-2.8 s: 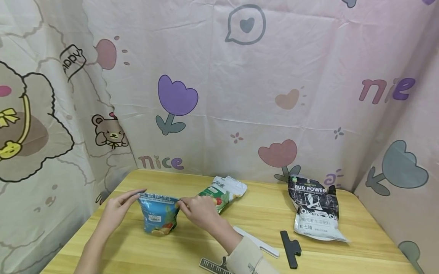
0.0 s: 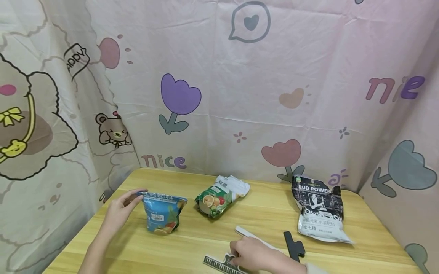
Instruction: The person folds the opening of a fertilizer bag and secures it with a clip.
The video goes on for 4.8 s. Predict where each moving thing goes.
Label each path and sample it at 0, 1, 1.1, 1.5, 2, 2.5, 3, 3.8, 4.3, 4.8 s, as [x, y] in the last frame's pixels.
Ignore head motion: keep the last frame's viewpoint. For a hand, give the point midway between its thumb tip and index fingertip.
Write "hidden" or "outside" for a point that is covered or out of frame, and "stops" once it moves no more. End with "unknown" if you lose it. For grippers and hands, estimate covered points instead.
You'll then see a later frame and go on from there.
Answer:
piano-key patterned clip: [225, 266] [226, 231] [225, 225] [209, 202] [182, 196] [167, 195] [160, 195] [162, 195] stops
right hand: [227, 267] [222, 232] [221, 224] [208, 200] [179, 195] [166, 194] [156, 194] [157, 197] [177, 206] [173, 200]

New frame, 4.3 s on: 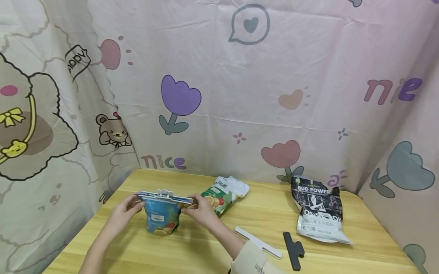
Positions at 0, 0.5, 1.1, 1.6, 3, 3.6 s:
blue fertilizer bag: [163, 215] [163, 215] [159, 214] [159, 214] [163, 212] [168, 204]
piano-key patterned clip: [165, 197] [164, 197] [157, 195] [155, 194] [162, 192] [173, 180]
left hand: [136, 200] [136, 198] [135, 198] [134, 198] [145, 204] [151, 204]
right hand: [177, 207] [173, 201] [152, 196] [149, 196] [168, 212] [176, 205]

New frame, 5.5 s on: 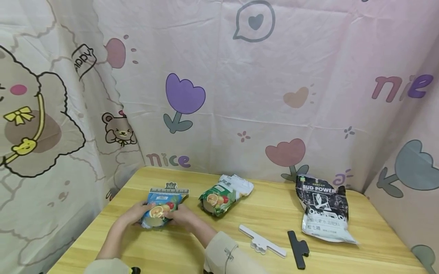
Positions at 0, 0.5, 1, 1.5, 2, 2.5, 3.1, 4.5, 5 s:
green and white fertilizer bag: [226, 195] [226, 195] [226, 195] [226, 195] [226, 195] [226, 196] [228, 198] [238, 207] [251, 209]
right hand: [158, 214] [156, 212] [180, 206] [243, 185] [253, 194] [240, 193] [240, 186] [253, 188] [265, 189]

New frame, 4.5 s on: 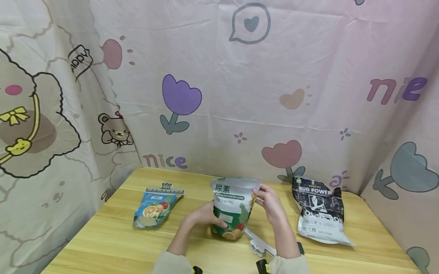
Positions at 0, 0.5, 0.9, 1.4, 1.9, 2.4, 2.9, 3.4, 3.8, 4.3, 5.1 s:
green and white fertilizer bag: [233, 209] [246, 211] [247, 213] [246, 213] [247, 213] [246, 213] [244, 214] [244, 218] stops
left hand: [223, 218] [234, 219] [228, 195] [227, 192] [226, 194] [225, 194] [227, 191] [234, 204] [237, 210] [238, 208] [234, 207]
right hand: [248, 189] [260, 190] [262, 199] [264, 201] [264, 200] [260, 196] [251, 199] [245, 205] [242, 209] [242, 208] [254, 209]

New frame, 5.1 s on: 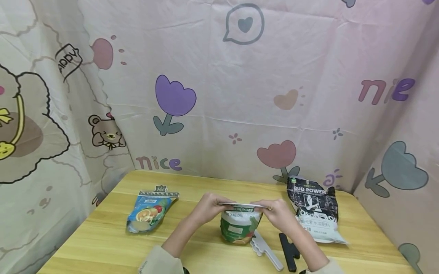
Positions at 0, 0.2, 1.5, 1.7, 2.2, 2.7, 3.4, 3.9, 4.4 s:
right hand: [250, 210] [248, 208] [252, 207] [254, 208] [253, 208] [240, 212] [242, 211] [245, 210] [249, 210]

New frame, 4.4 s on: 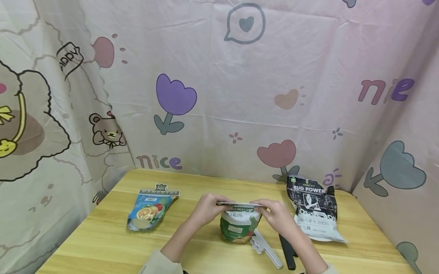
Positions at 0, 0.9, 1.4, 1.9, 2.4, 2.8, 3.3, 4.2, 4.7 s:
right hand: [249, 209] [243, 206] [249, 206] [251, 207] [252, 209] [241, 213] [241, 211] [251, 209] [259, 211]

